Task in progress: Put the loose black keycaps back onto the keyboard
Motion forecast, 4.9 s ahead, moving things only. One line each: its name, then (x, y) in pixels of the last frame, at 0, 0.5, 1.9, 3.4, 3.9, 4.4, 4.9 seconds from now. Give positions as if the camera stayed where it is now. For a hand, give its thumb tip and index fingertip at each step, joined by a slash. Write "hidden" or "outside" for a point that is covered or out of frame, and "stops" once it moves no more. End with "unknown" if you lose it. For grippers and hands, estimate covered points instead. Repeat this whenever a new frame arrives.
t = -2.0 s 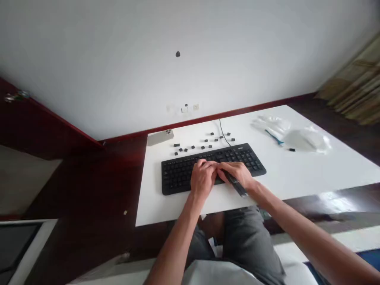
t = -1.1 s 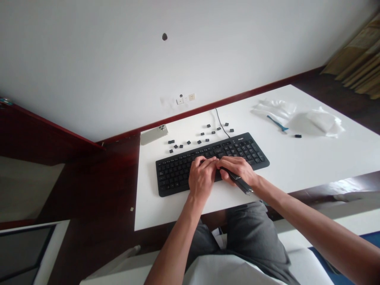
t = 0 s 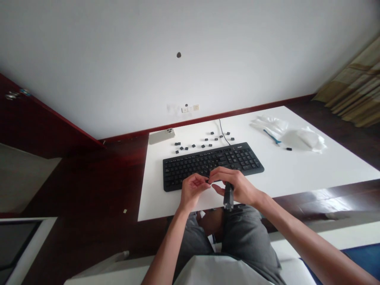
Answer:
black handheld keycap tool: (229, 196) (220, 172) (214, 175) (208, 183) (246, 156) (242, 190) (241, 171)
left hand: (212, 184)/(205, 185) (200, 181)/(202, 186) (197, 180)/(199, 188) (196, 180)/(199, 185) (205, 183)/(205, 180) (213, 190)/(214, 191) (209, 183)/(211, 185)
right hand: (214, 186)/(210, 184) (215, 167)/(211, 166) (219, 167)/(207, 169) (218, 176)/(206, 168) (233, 152)/(224, 158) (218, 185)/(220, 192) (219, 167)/(219, 170)

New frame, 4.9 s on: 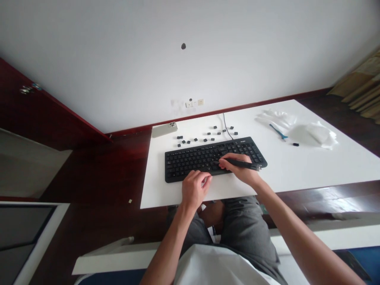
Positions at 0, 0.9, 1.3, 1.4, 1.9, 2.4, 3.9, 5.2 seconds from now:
black handheld keycap tool: (242, 165) (227, 145) (225, 142) (225, 141) (230, 146) (229, 146) (232, 181) (230, 172)
left hand: (210, 176)/(211, 178) (216, 177)/(214, 167) (215, 177)/(211, 165) (215, 176)/(208, 165) (215, 177)/(213, 166) (215, 173)/(212, 165) (212, 168)/(215, 159) (210, 162)/(212, 156)
right hand: (220, 160)/(220, 163) (210, 155)/(216, 158) (209, 156)/(215, 158) (210, 155)/(216, 158) (213, 155)/(220, 160) (212, 156)/(220, 160) (217, 167)/(217, 170) (225, 156)/(221, 157)

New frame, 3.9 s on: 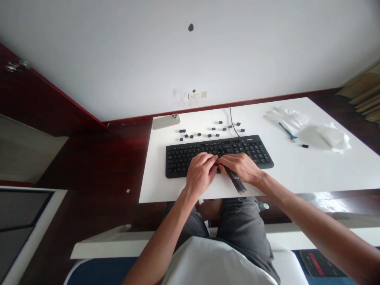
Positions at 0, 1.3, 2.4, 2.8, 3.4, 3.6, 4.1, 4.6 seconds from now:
black handheld keycap tool: (236, 180) (236, 171) (214, 167) (210, 167) (209, 170) (210, 171) (207, 171) (207, 174)
left hand: (215, 166)/(219, 157) (214, 159)/(216, 153) (186, 116)/(187, 118) (183, 118)/(184, 119) (183, 118)/(184, 119) (183, 118)/(184, 119) (184, 118)/(186, 120) (181, 119)/(183, 120)
right hand: (221, 165)/(220, 168) (231, 154)/(227, 156) (224, 166)/(210, 160) (224, 169)/(207, 163) (224, 167)/(207, 165) (224, 167)/(206, 165) (221, 165)/(205, 163) (219, 170)/(205, 166)

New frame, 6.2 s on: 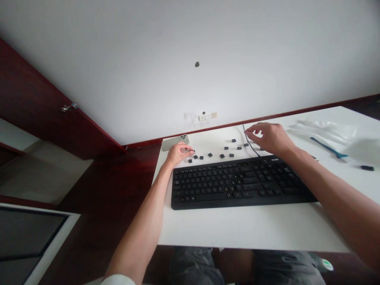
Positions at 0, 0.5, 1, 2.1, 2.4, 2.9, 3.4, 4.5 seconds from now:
small black keycap: (191, 150) (188, 148) (207, 150) (235, 140) (233, 141) (231, 143) (235, 157) (232, 161)
left hand: (193, 153)/(192, 151) (189, 148)/(186, 148) (208, 149)/(202, 148) (182, 139)/(181, 147) (184, 142)/(184, 150) (189, 143)/(189, 149) (184, 141)/(183, 147) (185, 140)/(185, 147)
right hand: (247, 133)/(246, 135) (245, 136)/(242, 137) (224, 158)/(217, 146) (233, 142)/(233, 139) (233, 143)/(231, 140) (231, 145)/(229, 142) (239, 160)/(235, 159) (235, 163)/(228, 162)

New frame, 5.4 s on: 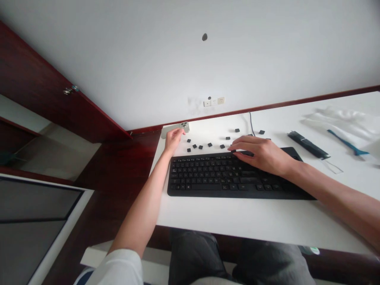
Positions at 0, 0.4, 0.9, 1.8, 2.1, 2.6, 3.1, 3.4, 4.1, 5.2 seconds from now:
small black keycap: (232, 151) (231, 152) (233, 151) (234, 170) (234, 168) (235, 169) (234, 170) hidden hidden hidden
small black keycap: (195, 146) (195, 146) (195, 146) (195, 146) (195, 146) (195, 146) (195, 146) (195, 146) (195, 146) (228, 157)
left hand: (184, 130)/(184, 136) (184, 130)/(185, 136) (186, 129)/(186, 135) (188, 131)/(187, 135) (188, 131)/(187, 135) (188, 131)/(188, 135) (189, 131)/(189, 135) (192, 139)/(190, 138) (197, 149)/(193, 146) (230, 162)/(232, 156)
right hand: (237, 152)/(228, 152) (234, 154)/(227, 153) (237, 153)/(230, 150) (236, 171)/(234, 170) (237, 167)/(235, 171) (238, 168)/(236, 172) (241, 171)/(245, 180) (237, 163)/(233, 166) (242, 152)/(236, 154) (236, 160)/(230, 161)

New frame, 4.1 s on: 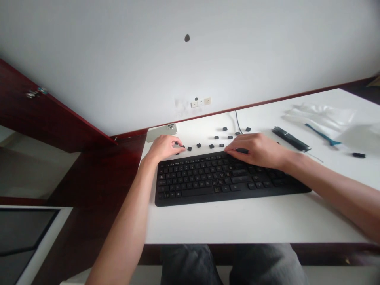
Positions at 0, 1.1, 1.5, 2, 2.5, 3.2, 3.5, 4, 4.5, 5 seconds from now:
small black keycap: (183, 147) (217, 157) (222, 155) (220, 158) (233, 167) (233, 167) (230, 169) (232, 169) (231, 168) hidden
left hand: (186, 150)/(182, 148) (219, 162)/(222, 156) (222, 155)/(225, 152) (223, 155)/(225, 148) (172, 130)/(173, 130) (169, 132)/(171, 132) (170, 132)/(171, 131) (170, 132)/(171, 132) (172, 132)/(172, 133) (189, 149)/(188, 143)
right hand: (231, 151)/(225, 153) (226, 159)/(220, 161) (225, 158)/(223, 157) (227, 158)/(219, 158) (233, 168)/(232, 168) (236, 166)/(234, 173) (232, 168)/(231, 171) (234, 167)/(233, 171) (240, 170)/(239, 180) (235, 157)/(228, 161)

